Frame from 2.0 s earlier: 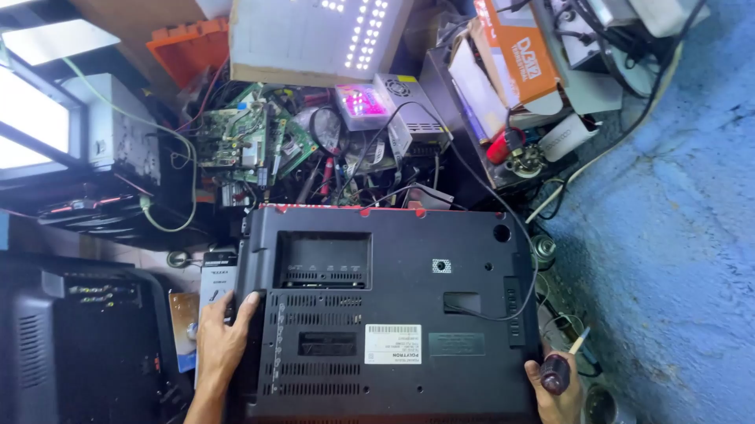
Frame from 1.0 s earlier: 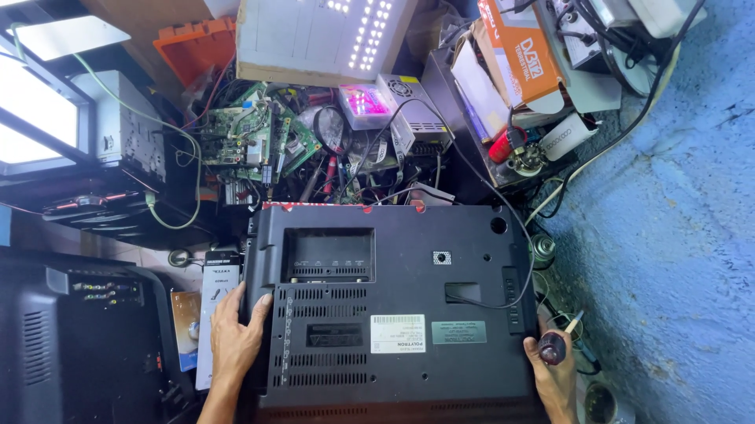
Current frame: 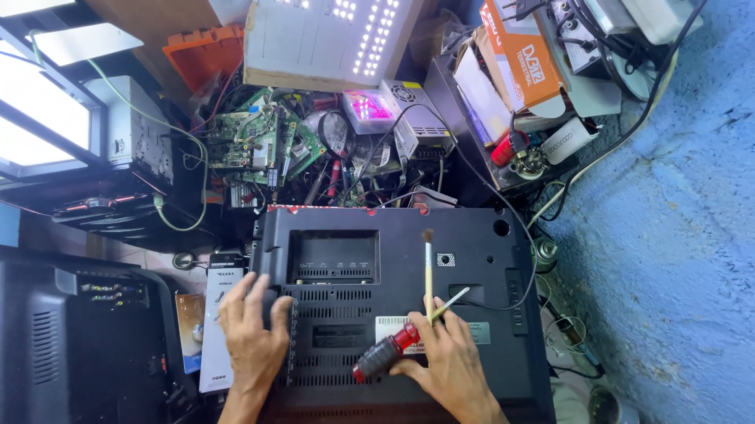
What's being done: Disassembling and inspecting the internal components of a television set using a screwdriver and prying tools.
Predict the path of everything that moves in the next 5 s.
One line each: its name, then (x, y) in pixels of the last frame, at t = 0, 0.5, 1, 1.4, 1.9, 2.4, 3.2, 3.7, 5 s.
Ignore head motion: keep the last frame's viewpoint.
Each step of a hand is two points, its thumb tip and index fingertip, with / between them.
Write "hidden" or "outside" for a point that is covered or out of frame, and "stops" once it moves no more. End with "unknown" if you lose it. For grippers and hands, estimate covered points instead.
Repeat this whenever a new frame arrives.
red and black screwdriver: (403, 338) (390, 322) stops
left hand: (287, 299)/(265, 275) (372, 339)/(374, 308) (367, 332)/(353, 286) (251, 275)/(249, 271) (259, 248)/(249, 248) (273, 246)/(248, 245) (267, 262)/(255, 251) (269, 259)/(252, 249) (290, 295)/(252, 262)
right hand: (388, 369)/(411, 319) (398, 356)/(414, 317) (468, 340)/(473, 310) (542, 297)/(541, 291) (516, 245)/(521, 237) (505, 262)/(528, 242) (470, 328)/(472, 299) (465, 323)/(467, 305) (504, 330)/(541, 301)

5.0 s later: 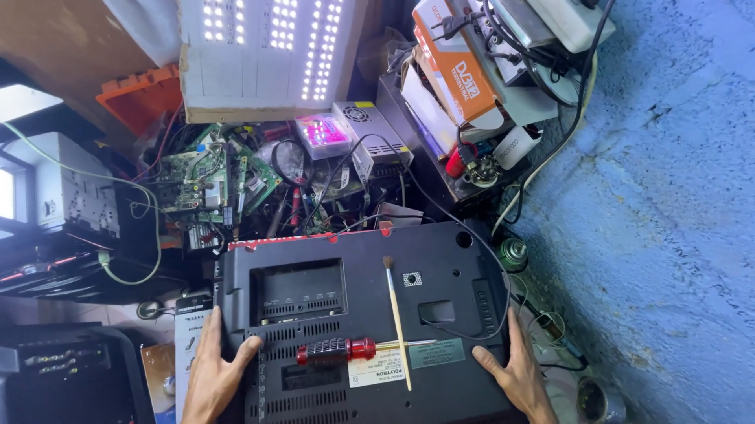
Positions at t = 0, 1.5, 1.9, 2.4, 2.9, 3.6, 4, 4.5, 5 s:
black flat-screen television: (366, 330) (351, 289) (356, 288) (360, 285) (364, 301) (354, 326) (362, 323) (368, 330) (372, 336)
left hand: (256, 337)/(214, 307) (352, 231)/(353, 217) (360, 213)/(360, 218) (354, 207)/(349, 198) (236, 288)/(212, 278) (244, 288)/(218, 259) (262, 276)/(226, 242) (263, 291)/(218, 272) (260, 291)/(227, 269)
right hand: (478, 342)/(513, 306) (435, 257)/(433, 228) (389, 254)/(406, 234) (394, 258)/(403, 231) (391, 238)/(403, 235) (392, 221)/(420, 242) (468, 229)/(490, 203) (464, 289)/(490, 234) (438, 309)/(451, 243)

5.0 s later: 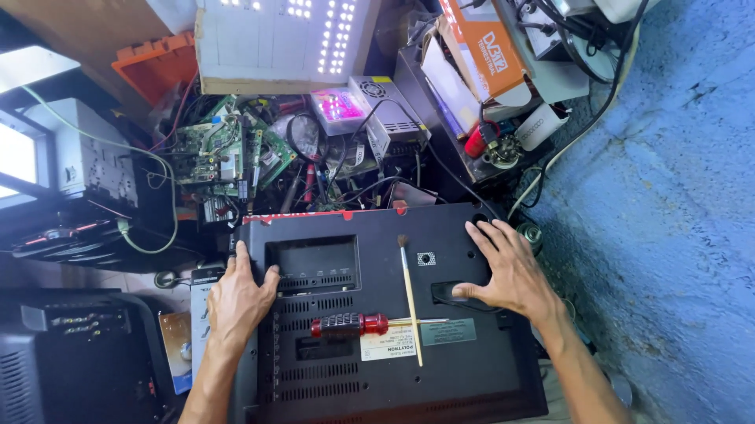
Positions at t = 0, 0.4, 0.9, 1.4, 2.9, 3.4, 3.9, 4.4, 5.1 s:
black flat-screen television: (383, 316) (384, 315) (379, 314) (375, 313) (378, 315) (383, 309) (380, 308) (373, 312) (365, 299)
left hand: (273, 268)/(241, 245) (272, 268)/(241, 243) (269, 297)/(231, 273) (248, 336)/(219, 331) (219, 398)/(220, 391) outside outside/(224, 418) (260, 406)/(219, 379) (537, 413)/(530, 385)
right hand: (450, 292)/(466, 227) (453, 282)/(469, 229) (513, 351)/(531, 332) (511, 365)/(535, 341) (537, 375)/(540, 358) (506, 402)/(552, 380) (515, 397)/(545, 379) (529, 384)/(537, 365) (545, 403)/(539, 391)

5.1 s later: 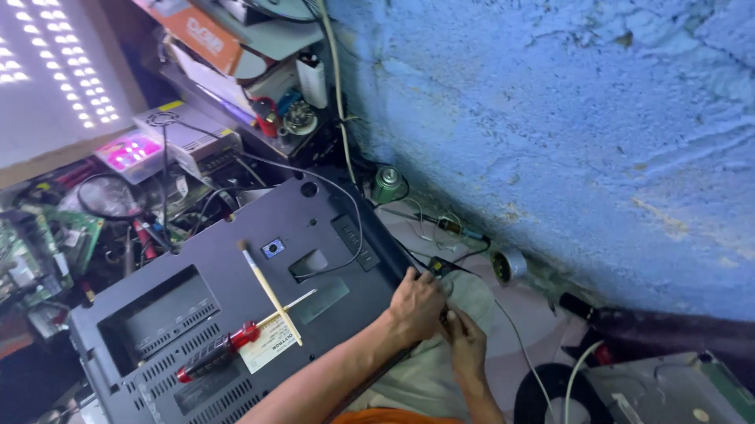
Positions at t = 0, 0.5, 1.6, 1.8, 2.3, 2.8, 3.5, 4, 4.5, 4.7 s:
black flat-screen television: (254, 318) (250, 315) (267, 326) (260, 325) (261, 324) (248, 333) (244, 319) (227, 304) (228, 298) (231, 297)
left hand: (447, 324)/(435, 304) (441, 315)/(434, 304) (194, 292)/(154, 274) (120, 321)/(68, 320) (106, 336)/(76, 334) (129, 409)/(97, 403) (121, 360)/(80, 358) (114, 338)/(67, 336) (114, 310)/(77, 300) (116, 307)/(91, 307)
right hand: (451, 311)/(447, 304) (450, 313)/(447, 304) (401, 272)/(408, 256) (364, 245)/(380, 226) (305, 276)/(304, 255) (241, 375)/(221, 350) (196, 257)/(220, 235) (174, 264)/(214, 250) (169, 258)/(211, 250) (164, 256)/(210, 250)

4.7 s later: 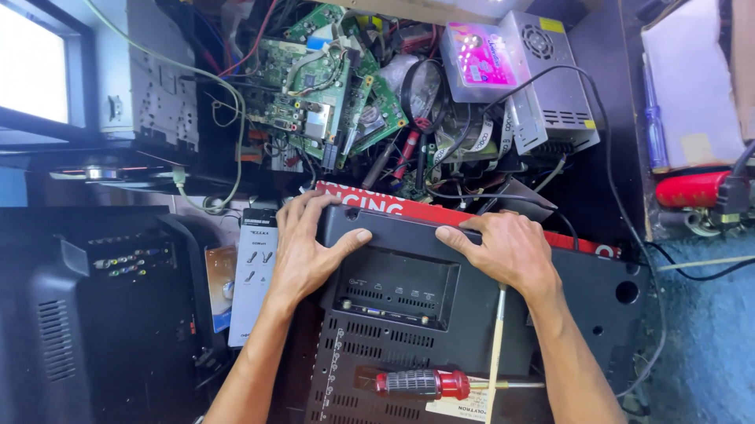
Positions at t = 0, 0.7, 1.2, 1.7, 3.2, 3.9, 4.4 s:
black flat-screen television: (472, 336) (462, 355) (464, 352) (465, 350) (467, 346) (479, 336) (482, 337)
left hand: (366, 235)/(338, 202) (403, 244)/(396, 208) (537, 263)/(481, 241) (539, 261)/(480, 242) (669, 307)/(597, 258) (688, 308)/(610, 266) (662, 298)/(611, 261)
right hand: (443, 229)/(462, 236) (458, 233)/(471, 224) (567, 249)/(570, 252) (558, 233)/(555, 262) (663, 295)/(651, 283) (651, 291)/(641, 278) (659, 307)/(650, 286)

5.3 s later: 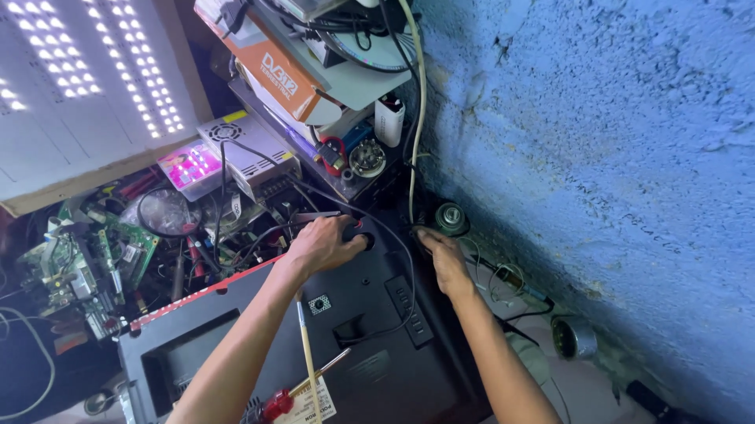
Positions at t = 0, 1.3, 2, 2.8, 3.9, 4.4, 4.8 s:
black flat-screen television: (301, 353) (313, 371) (306, 379) (307, 377) (304, 385) (297, 391) (297, 390)
left hand: (362, 242)/(355, 228) (165, 348)/(115, 337) (142, 420)/(120, 404) (136, 423)/(120, 410) (155, 399)/(119, 386) outside/(117, 406) outside
right hand: (416, 229)/(414, 224) (427, 243)/(431, 235) (447, 304)/(455, 285) (448, 293)/(452, 279) (443, 305)/(446, 284) (435, 318)/(448, 290) (419, 354)/(447, 297)

